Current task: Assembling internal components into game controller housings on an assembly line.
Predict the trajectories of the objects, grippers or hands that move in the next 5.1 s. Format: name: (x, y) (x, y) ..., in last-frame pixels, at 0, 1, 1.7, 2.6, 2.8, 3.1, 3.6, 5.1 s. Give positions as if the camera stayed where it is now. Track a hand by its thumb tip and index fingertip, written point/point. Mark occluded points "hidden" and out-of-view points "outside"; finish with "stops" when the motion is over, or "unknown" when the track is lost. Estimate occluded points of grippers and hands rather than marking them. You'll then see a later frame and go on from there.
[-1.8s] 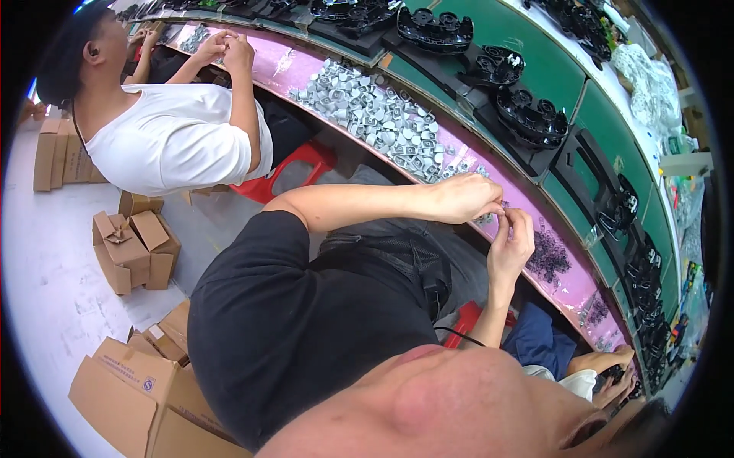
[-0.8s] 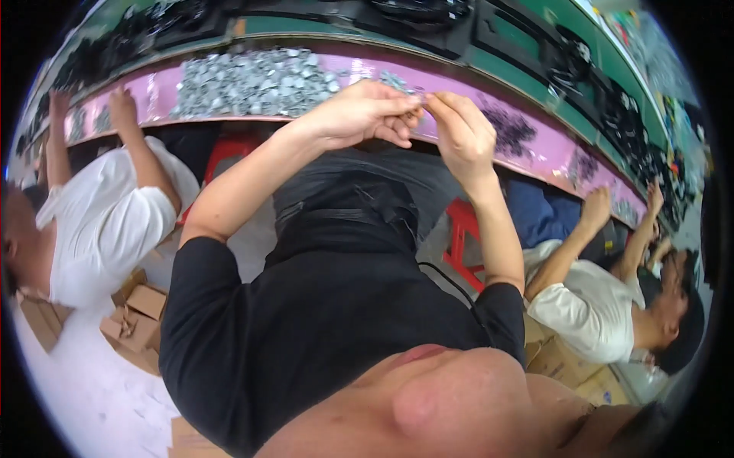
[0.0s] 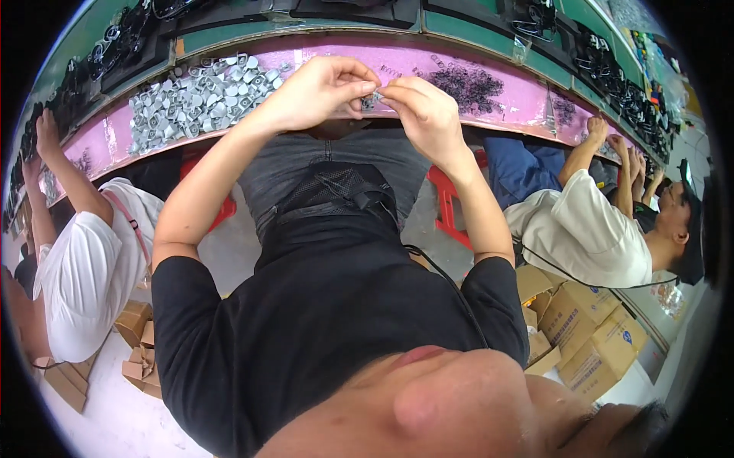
tangled bunch of small black springs: (377, 90) (384, 82) (396, 88) (385, 101) (382, 99) (381, 104) (381, 104) (397, 115)
left hand: (374, 88)/(376, 87) (380, 91)/(376, 91) (384, 99)/(389, 78) (373, 104)/(380, 88) (375, 107)/(376, 96) (374, 112)/(372, 122) (375, 117)/(375, 90) (382, 121)/(385, 108)
right hand: (390, 98)/(387, 88) (396, 93)/(394, 85) (401, 92)/(399, 89) (397, 100)/(386, 100) (390, 107)/(382, 105) (393, 106)/(389, 96) (386, 104)/(390, 100) (407, 110)/(401, 128)

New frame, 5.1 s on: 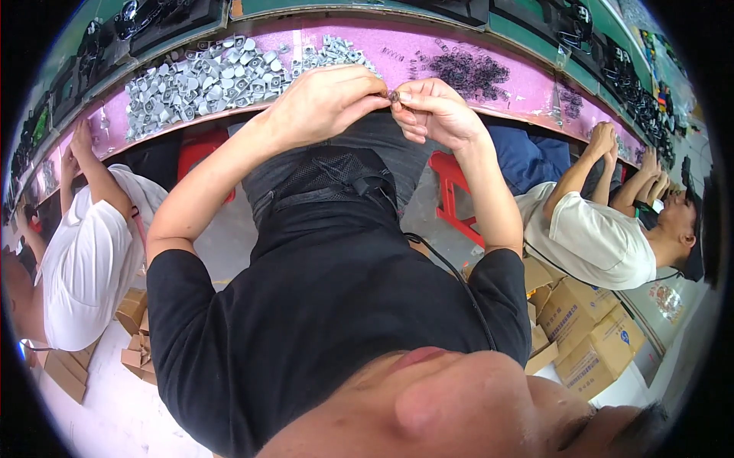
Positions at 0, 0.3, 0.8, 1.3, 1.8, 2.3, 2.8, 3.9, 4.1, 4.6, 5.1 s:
tangled bunch of small black springs: (393, 96) (387, 80) (380, 88) (376, 93) (371, 92) (379, 93) (376, 102) (390, 98) (382, 83) (390, 87) (385, 93)
left hand: (378, 103)/(381, 90) (370, 79)/(370, 103) (379, 104)/(373, 83) (367, 95)/(357, 100) (355, 80)/(358, 102) (361, 100)/(372, 84) (367, 98)/(352, 125) (383, 109)/(384, 96) (377, 74)/(379, 84) (386, 105)/(393, 69) (375, 86)/(362, 112)
right hand: (403, 92)/(398, 110) (395, 92)/(393, 85) (389, 85)/(384, 96) (384, 96)/(384, 93) (384, 96)/(386, 89) (385, 94)/(381, 101) (399, 114)/(390, 96) (391, 101)/(385, 107) (394, 97)/(390, 87) (395, 88)/(386, 93) (402, 95)/(396, 85)

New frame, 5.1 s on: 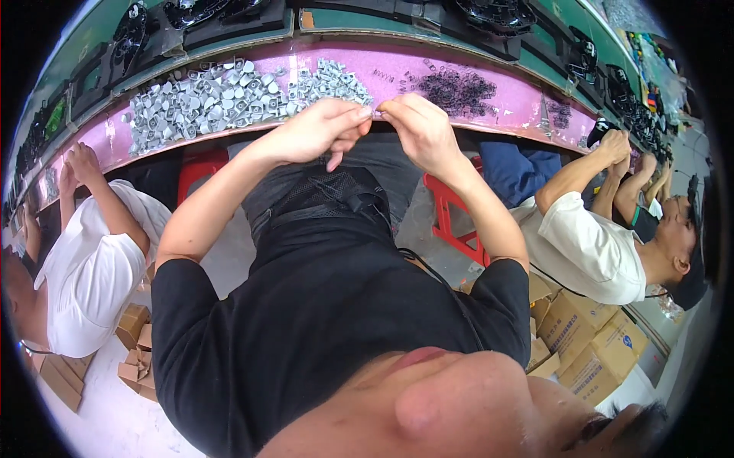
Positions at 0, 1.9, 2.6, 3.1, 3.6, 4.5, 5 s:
black controller housing: (493, 14) (511, 13) (537, 26) outside hidden hidden hidden
left hand: (367, 107)/(355, 132) outside outside unknown
right hand: (393, 116)/(387, 106) (517, 20)/(525, 30) (560, 44)/(553, 32) outside unknown

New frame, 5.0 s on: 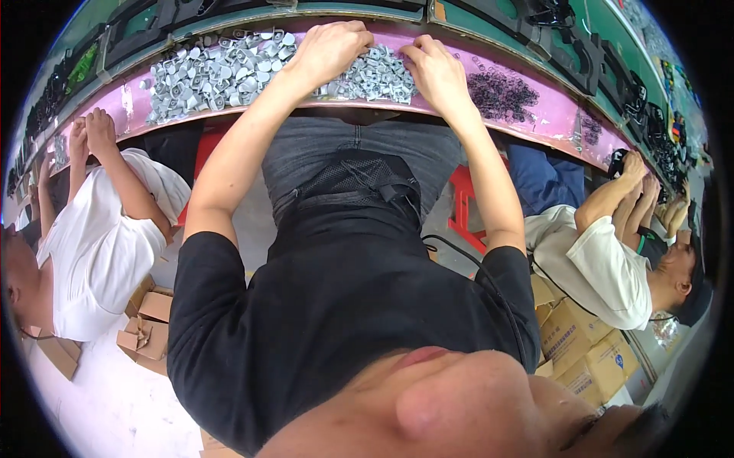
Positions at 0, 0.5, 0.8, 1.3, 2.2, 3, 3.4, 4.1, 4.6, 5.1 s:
small grey plastic trigger base: hidden (355, 43) (376, 47) (377, 54) (370, 74) (272, 91) (272, 89) (347, 84) (360, 78) (369, 76)
small black coil spring: hidden (408, 57) (405, 40) (411, 39) (375, 56) hidden hidden hidden hidden hidden
grey plastic trigger cap: hidden hidden hidden hidden hidden hidden (318, 51) (358, 52) (365, 61) (369, 64)
left hand: (366, 48)/(369, 40) (364, 53)/(368, 31) (370, 47)/(379, 24) (372, 59)/(375, 47) (359, 83)/(367, 63) (268, 100)/(271, 80) (274, 97)/(277, 77) (344, 90)/(356, 71) (351, 86)/(355, 69) (361, 82)/(365, 49)
right hand: (410, 64)/(408, 52) (411, 54)/(410, 33) (404, 44)/(397, 26) (405, 48)/(404, 28) (383, 60)/(373, 50) (316, 56)/(311, 44) (323, 46)/(318, 41) (379, 52)/(363, 38) (383, 62)/(370, 47) (386, 70)/(379, 47)

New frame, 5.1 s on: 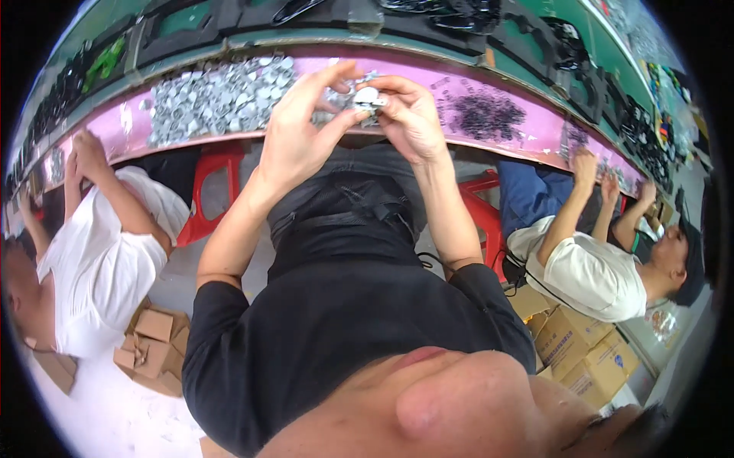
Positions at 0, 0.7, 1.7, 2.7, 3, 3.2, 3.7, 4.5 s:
black controller housing: hidden outside (426, 8) (422, 80) (410, 88) (411, 92) (412, 104) (407, 106)
small grey plastic trigger base: (367, 108) (363, 95) (364, 119) (396, 68) (393, 68) (392, 72) (390, 87) (382, 88)
grey plastic trigger cap: (367, 96) (363, 87) (367, 110) (391, 59) (391, 59) (390, 64) (385, 81) (376, 83)
left hand: (360, 114)/(363, 83) (363, 107)/(366, 78) (361, 130)/(366, 102) (389, 79)/(394, 49) (382, 77)/(384, 55) (381, 73)/(389, 39) (374, 91)/(372, 78) (362, 98)/(363, 86)
right hand: (382, 101)/(376, 79) (412, 2)/(435, 20) (446, 8)/(447, 16) (436, 67)/(437, 45) (428, 75)/(429, 56) (425, 77)/(426, 58) (424, 75)/(415, 64) (412, 76)/(402, 68)

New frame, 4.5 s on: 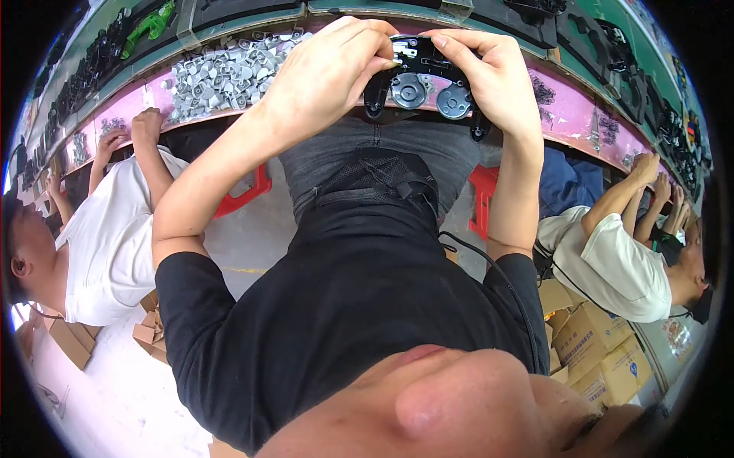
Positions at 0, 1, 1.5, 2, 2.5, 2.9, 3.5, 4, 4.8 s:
black controller housing: (429, 71) (415, 66) (250, 2) hidden hidden hidden outside stops
small grey plastic trigger base: (403, 54) (386, 56) hidden hidden hidden hidden hidden hidden hidden
grey plastic trigger cap: (397, 48) (382, 51) hidden hidden hidden hidden hidden hidden hidden
small grey plastic trigger base: hidden hidden hidden hidden hidden (415, 75) (391, 65) (317, 65) (276, 92)
small black coil spring: hidden hidden hidden hidden (446, 62) (431, 49) (408, 44) (326, 41) hidden
left hand: (383, 63)/(383, 51) (369, 61)/(373, 51) outside (336, 58)/(331, 48) (346, 55)/(339, 47) (407, 83)/(408, 71) (392, 75)/(395, 47) (321, 73)/(320, 51) (279, 100)/(273, 84)
right hand: (434, 42)/(424, 36) (422, 36)/(410, 34) (502, 28)/(484, 17) (460, 75)/(458, 69) (451, 65)/(454, 58) (434, 54)/(422, 53) (413, 54)/(404, 56) (332, 52)/(326, 54) (298, 36)/(316, 30)

